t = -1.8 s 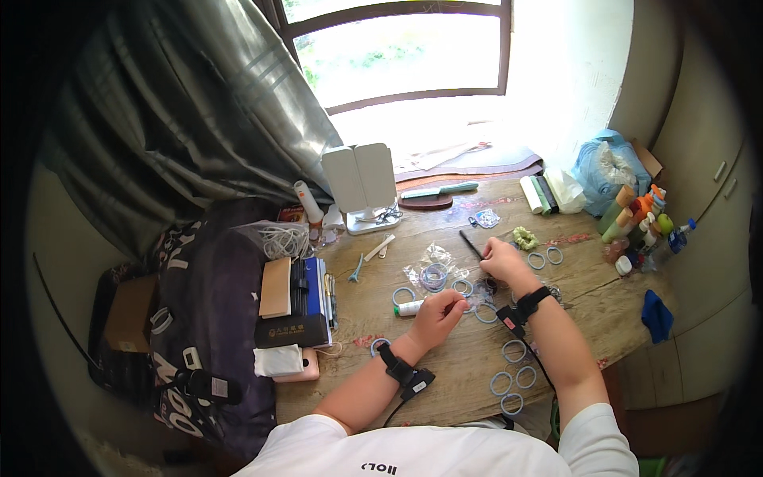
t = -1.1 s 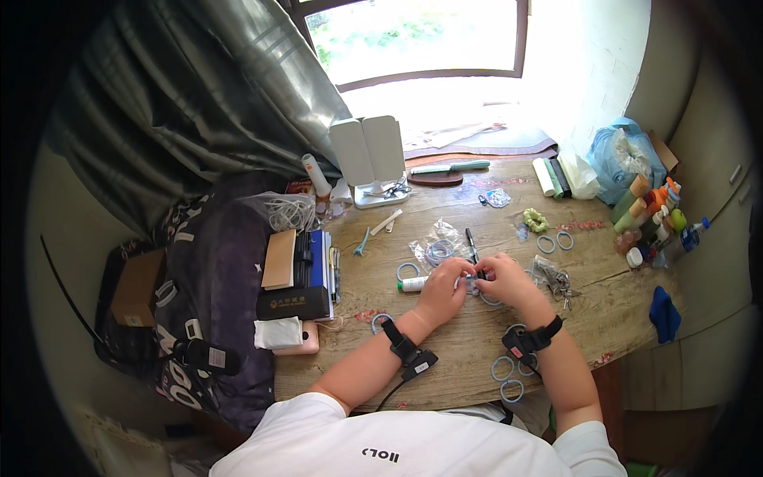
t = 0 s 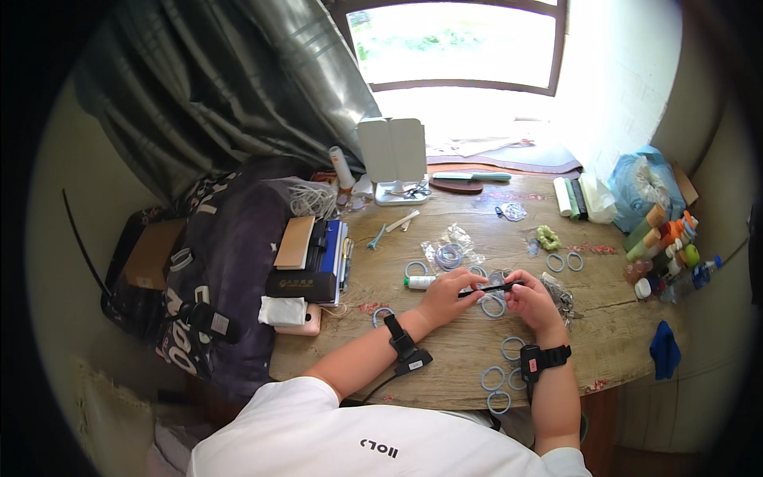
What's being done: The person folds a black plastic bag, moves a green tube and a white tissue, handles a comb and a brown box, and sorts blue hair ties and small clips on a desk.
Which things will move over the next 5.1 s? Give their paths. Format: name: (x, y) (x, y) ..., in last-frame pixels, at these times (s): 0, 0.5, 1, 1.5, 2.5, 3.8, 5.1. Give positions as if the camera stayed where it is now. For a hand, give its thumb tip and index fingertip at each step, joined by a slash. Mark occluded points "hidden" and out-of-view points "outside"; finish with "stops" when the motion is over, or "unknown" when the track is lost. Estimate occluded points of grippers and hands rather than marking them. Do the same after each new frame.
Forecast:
black pen: (489, 289) (448, 258) (363, 252) (354, 250) hidden hidden hidden
small light blue razor: (377, 237) (377, 237) (377, 237) (377, 237) (380, 236) (398, 188) (402, 190)
left hand: (479, 294)/(483, 280) (435, 278)/(433, 270) (365, 273)/(361, 269) (361, 286)/(362, 279) (377, 250)/(372, 241) (383, 200)/(387, 201) (388, 217)/(386, 210)

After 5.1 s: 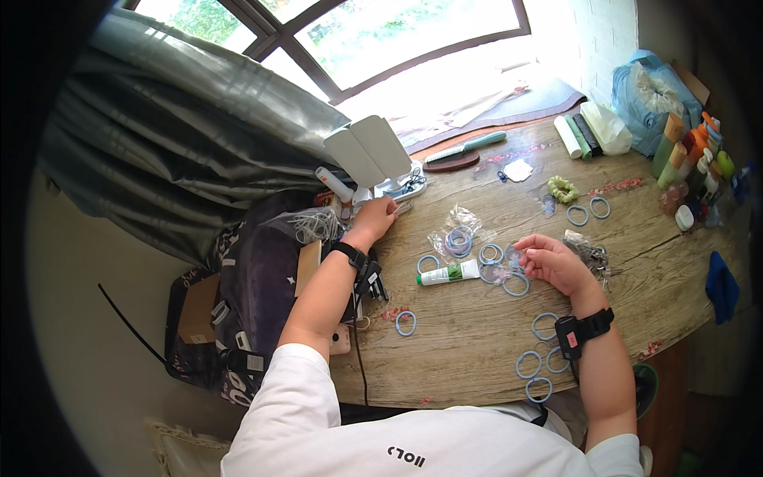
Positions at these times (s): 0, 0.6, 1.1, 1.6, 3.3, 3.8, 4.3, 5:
left hand: (395, 216)/(391, 210) (382, 200)/(379, 197) (389, 199)/(387, 192) (387, 202)/(390, 200) (394, 201)/(393, 198) (400, 208)/(395, 195) (457, 228)/(463, 219) (491, 273)/(494, 268)
right hand: (529, 254)/(518, 248) (527, 253)/(517, 249) (528, 254)/(517, 249) (528, 254)/(518, 249) (527, 252)/(516, 249) (526, 252)/(516, 248) (584, 223)/(582, 219) (588, 246)/(593, 243)

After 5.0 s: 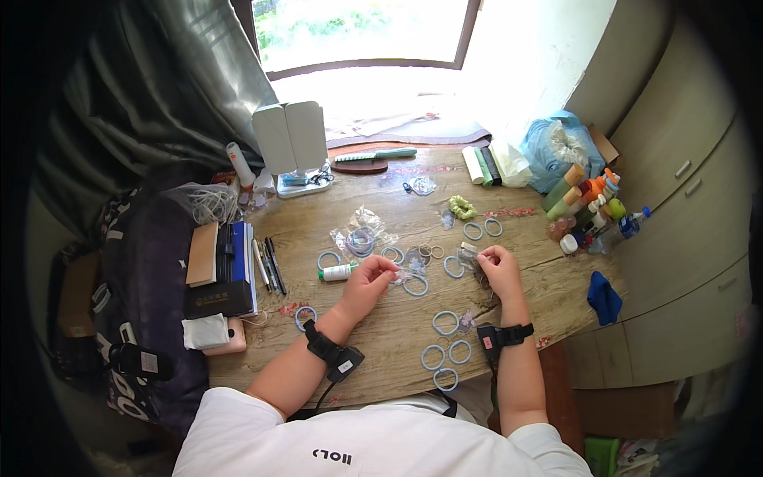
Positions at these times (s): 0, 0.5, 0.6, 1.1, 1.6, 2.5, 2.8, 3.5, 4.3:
bunch of keys: (476, 265) (443, 263) (430, 264) (418, 278) (404, 281) (399, 279) (402, 280) (433, 275) (405, 253)
left hand: (392, 273)/(395, 270) (403, 275)/(405, 258) (403, 274)/(404, 253) (407, 281)/(409, 273) (392, 268)/(396, 264) (300, 186)/(301, 175) (308, 189)/(302, 169) (416, 289)/(423, 256) (398, 235)/(402, 237)
right hand: (479, 258)/(483, 256) (453, 248)/(455, 252) (440, 253)/(441, 256) (421, 280)/(418, 275) (418, 283)/(416, 274) (412, 279)/(407, 273) (412, 280)/(406, 273) (439, 255)/(430, 249) (441, 251)/(438, 242)

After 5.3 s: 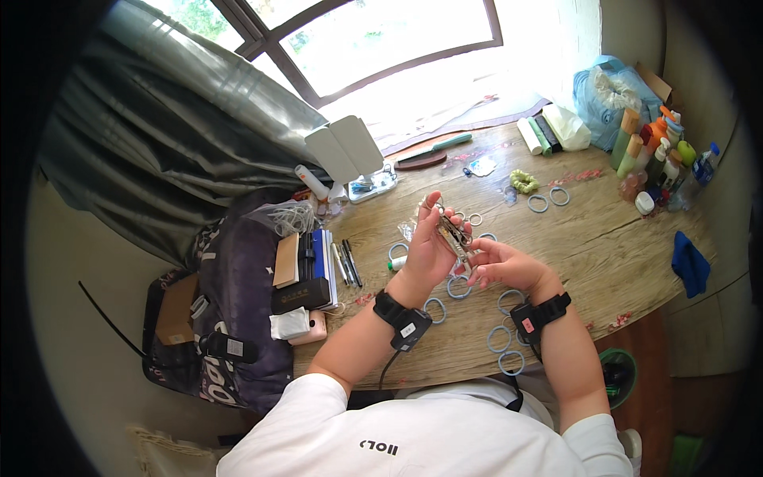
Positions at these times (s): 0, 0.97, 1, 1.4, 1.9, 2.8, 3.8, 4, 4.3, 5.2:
bunch of keys: (453, 236) (454, 248) (452, 244) (376, 211) (359, 192) (363, 187) (356, 189) (368, 186) stops
white and green tube: (398, 264) (398, 264) (398, 264) (398, 264) (398, 264) (398, 264) (398, 264) (398, 264) (398, 264) (423, 256)
left hand: (436, 211)/(438, 195) (457, 243)/(461, 242) (449, 237)/(454, 237) (369, 196)/(381, 197) (350, 192)/(352, 184) (354, 187)/(351, 180) (344, 190)/(335, 186) (368, 203)/(367, 197) (400, 240)/(401, 232) (431, 269)/(424, 247)
right hand: (478, 266)/(465, 253) (480, 247)/(481, 241) (480, 246)/(482, 240) (487, 235)/(487, 236) (490, 236)/(487, 237) (489, 239)/(485, 238) (487, 236)/(482, 235) (494, 237)/(489, 236) (496, 233)/(491, 232) (511, 229)/(505, 225)

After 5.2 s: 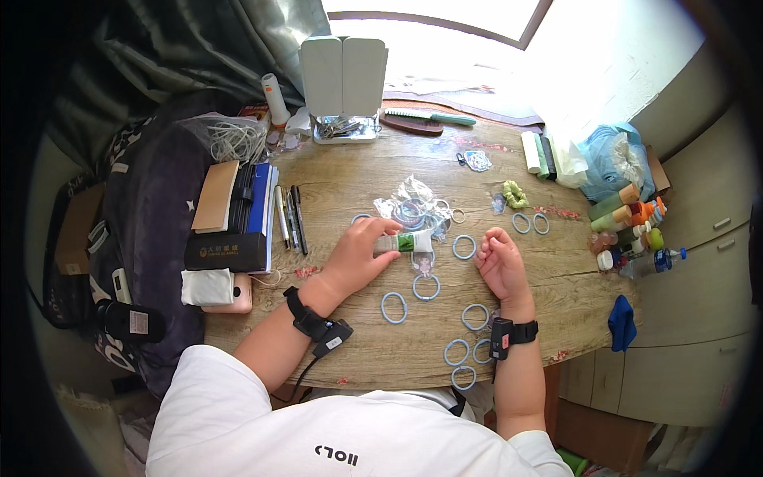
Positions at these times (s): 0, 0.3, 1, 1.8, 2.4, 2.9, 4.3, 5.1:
white and green tube: (401, 243) (425, 258) (419, 253) (441, 262) (443, 264) (490, 229) (595, 195) (595, 194)
left hand: (395, 254)/(396, 228) (417, 271)/(417, 242) (414, 271)/(412, 241) (409, 269)/(415, 255) (404, 275)/(407, 256) (398, 255)/(400, 246) stops
right hand: (493, 240)/(488, 234) (469, 255)/(462, 240) (458, 258)/(446, 239) (463, 260)/(467, 258) (454, 272)/(451, 261) (503, 236)/(498, 232) (603, 191)/(604, 194) (607, 189)/(612, 193)

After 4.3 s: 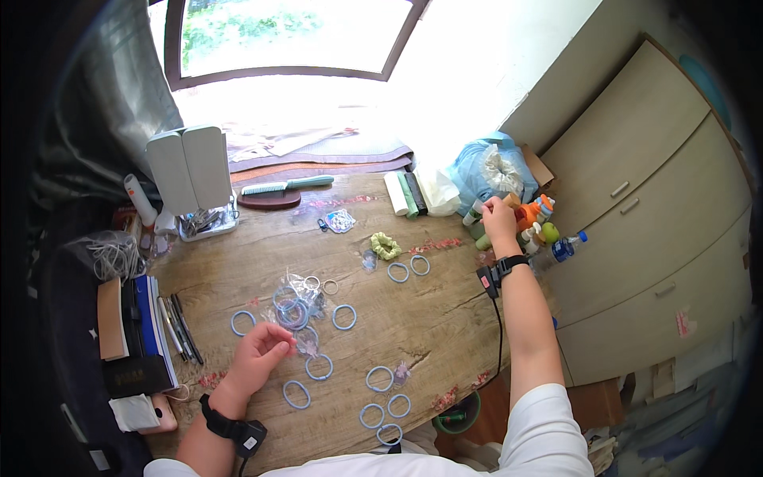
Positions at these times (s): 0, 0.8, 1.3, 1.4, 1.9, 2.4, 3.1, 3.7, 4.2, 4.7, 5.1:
blue hair tie with purple charm: (380, 378) (380, 378) (380, 378) (380, 378) (380, 378) (380, 378) (377, 369) (371, 284) (373, 278) stops
blue hair tie: (372, 415) (372, 415) (372, 415) (372, 415) (372, 415) (372, 415) (369, 402) (353, 305) (352, 294) stops
blue hair tie: (390, 434) (390, 434) (390, 434) (390, 434) (390, 434) (390, 434) (386, 428) (353, 346) stops
blue hair tie: (231, 391) (231, 391) (231, 391) (231, 391) (231, 391) (231, 391) (231, 391) (231, 391) (231, 391) (271, 387) (282, 349)
left hand: (287, 345)/(287, 337) (285, 345)/(287, 337) (285, 345)/(287, 337) (287, 346)/(289, 338) (290, 338)/(294, 331) (286, 335)/(291, 329) (287, 336)/(290, 330) (270, 322)/(276, 319) (236, 323)/(240, 325) (281, 370)/(278, 368) (277, 328)/(272, 307)
right hand: (482, 207)/(485, 209) (486, 203)/(493, 206) (485, 202)/(491, 200) (486, 205)/(491, 201) (421, 283)/(421, 283) (393, 377)/(392, 363) (382, 432)/(361, 401) (355, 332)/(349, 296) (353, 333)/(342, 298) (325, 335)/(316, 312) (314, 311)/(301, 303)

